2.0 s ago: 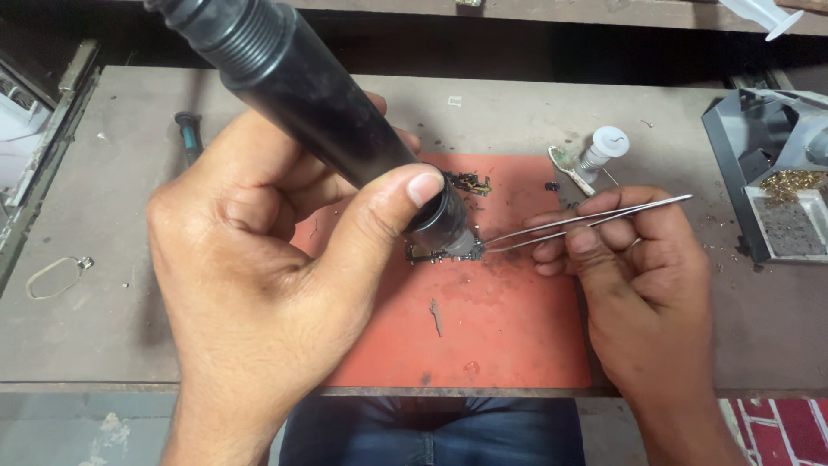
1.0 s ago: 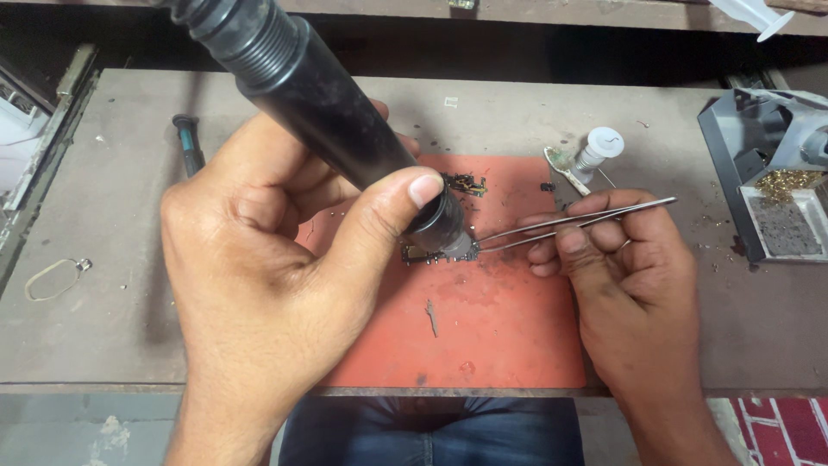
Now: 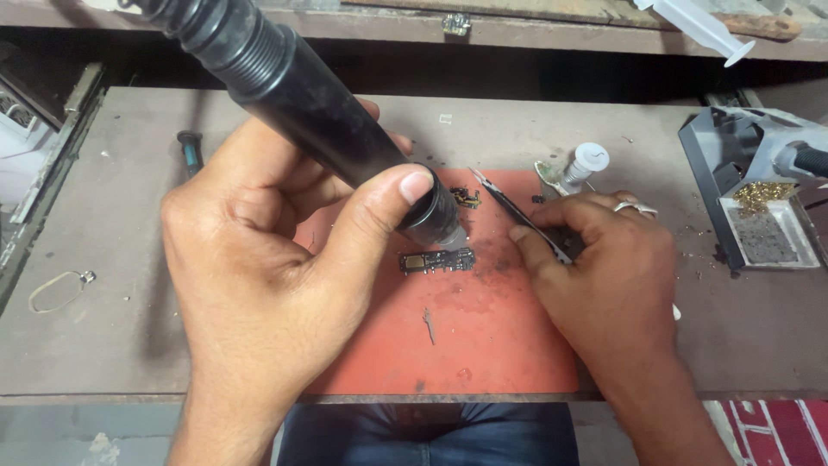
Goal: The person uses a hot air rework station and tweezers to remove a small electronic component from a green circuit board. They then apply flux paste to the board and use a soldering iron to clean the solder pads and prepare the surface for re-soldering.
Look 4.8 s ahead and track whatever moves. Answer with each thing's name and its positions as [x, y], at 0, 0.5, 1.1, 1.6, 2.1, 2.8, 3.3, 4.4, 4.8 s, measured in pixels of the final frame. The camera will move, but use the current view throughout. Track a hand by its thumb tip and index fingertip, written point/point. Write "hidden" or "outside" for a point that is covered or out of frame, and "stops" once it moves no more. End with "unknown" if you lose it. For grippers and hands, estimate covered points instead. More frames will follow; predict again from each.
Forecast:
black hot air gun: [330, 120] [338, 120] [309, 7] [283, 39] [243, 59] [250, 98] [292, 141] [309, 151] [301, 150]
flux paste syringe: [660, 3] [660, 3] [660, 3] outside [772, 69] [640, 292] [607, 318] [706, 224] [681, 209]
left hand: [411, 173]/[379, 150] [427, 167]/[393, 150] [448, 71]/outside [407, 81]/[350, 23] [368, 93]/[309, 40] [363, 131]/[306, 78] [381, 172]/[330, 120] [388, 184]/[344, 134] [383, 181]/[338, 132]
right hand: [523, 231]/[538, 217] [691, 98]/[734, 60] [615, 55]/outside [611, 5]/outside [815, 70]/[761, 69] [645, 311]/[650, 283] [598, 336]/[613, 306] [751, 223]/[774, 190] [726, 199]/[770, 161]

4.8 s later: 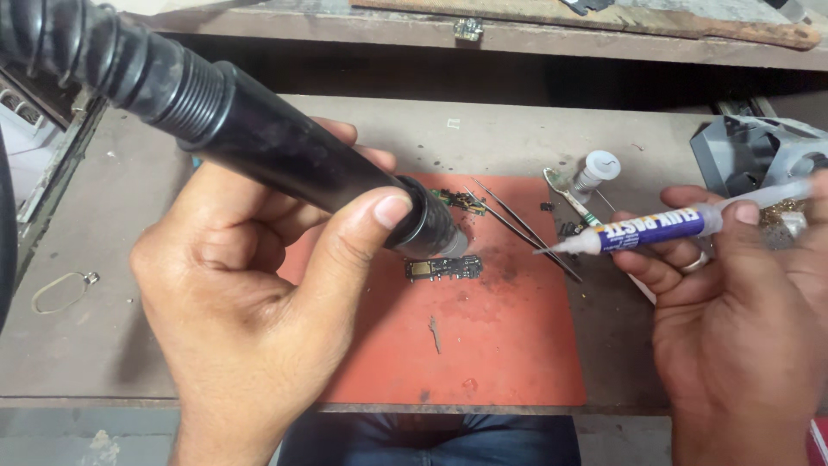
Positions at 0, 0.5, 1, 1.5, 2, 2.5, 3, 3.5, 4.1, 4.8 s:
black hot air gun: [303, 159] [305, 159] [303, 160] [315, 170] [315, 172] [318, 175] [312, 170] [313, 171] [312, 173] [324, 175]
flux paste syringe: [704, 220] [674, 240] [669, 235] [664, 237] [624, 244] [626, 246] [626, 247] [623, 251] [634, 253] [601, 282]
left hand: [390, 192]/[343, 140] [390, 195]/[343, 143] [390, 192]/[343, 140] [399, 206]/[357, 156] [392, 206]/[353, 169] [397, 211]/[353, 171] [390, 206]/[345, 161] [394, 209]/[349, 160] [390, 211]/[345, 162] [399, 208]/[360, 171]
right hand: [751, 209]/[798, 169] [710, 234]/[750, 192] [695, 225]/[682, 205] [657, 244]/[774, 194] [607, 248]/[753, 194] [608, 256]/[743, 210] [611, 252]/[752, 204] [612, 256]/[757, 210] [622, 257]/[777, 220] [584, 300]/[776, 285]

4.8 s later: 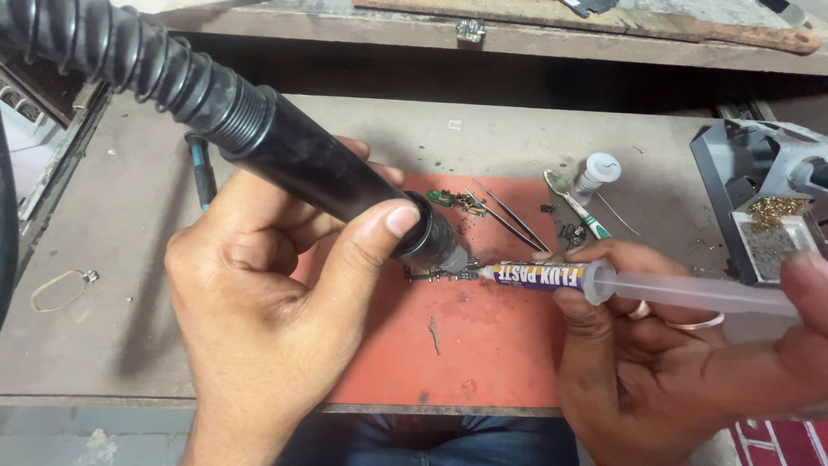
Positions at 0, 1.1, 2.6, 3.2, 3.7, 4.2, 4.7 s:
black hot air gun: [327, 173] [323, 174] [316, 175] [321, 185] [325, 183] [316, 189] [315, 185]
flux paste syringe: [596, 281] [576, 293] [589, 289] [654, 283] [725, 259] outside outside
left hand: [399, 207]/[361, 171] [397, 207]/[359, 167] [395, 209]/[357, 173] [397, 220]/[358, 175] [397, 217]/[358, 170] [388, 221]/[350, 172] [390, 222]/[350, 173]
right hand: [580, 299]/[763, 284] [584, 324]/[564, 275] [567, 294]/[708, 276] [616, 294]/[648, 254] [683, 255]/[702, 231] outside outside

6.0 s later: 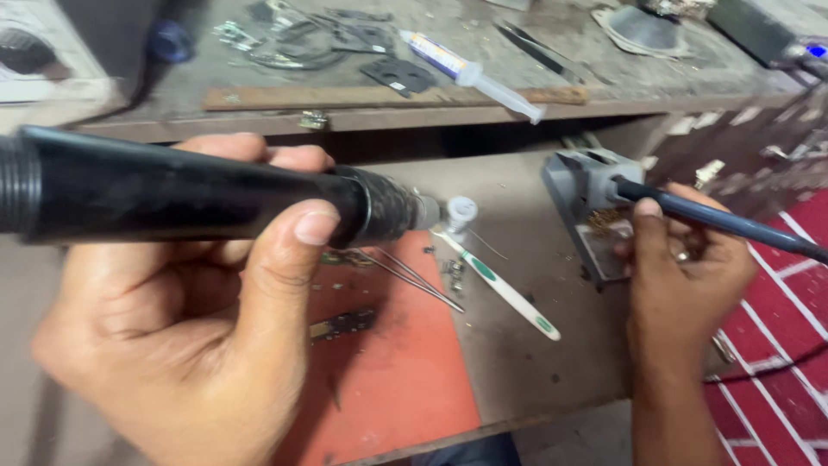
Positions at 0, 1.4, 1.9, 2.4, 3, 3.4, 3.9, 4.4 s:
black hot air gun: [213, 197] [297, 228] [152, 311] [191, 309] [209, 294] [202, 293] stops
soldering iron with blue-gray handle: [692, 211] [705, 278] [554, 297] [521, 319] [517, 309] [510, 309] stops
left hand: [312, 197]/[249, 162] [404, 224]/[343, 190] [268, 293]/[196, 249] [269, 312]/[226, 280] [281, 300]/[243, 270] [277, 294]/[235, 263] [275, 294]/[241, 273] [274, 295]/[235, 271]
right hand: [644, 206]/[664, 195] [671, 249]/[681, 245] [534, 283]/[516, 245] [457, 308]/[457, 284] [448, 306]/[443, 311] [445, 309]/[439, 310] stops

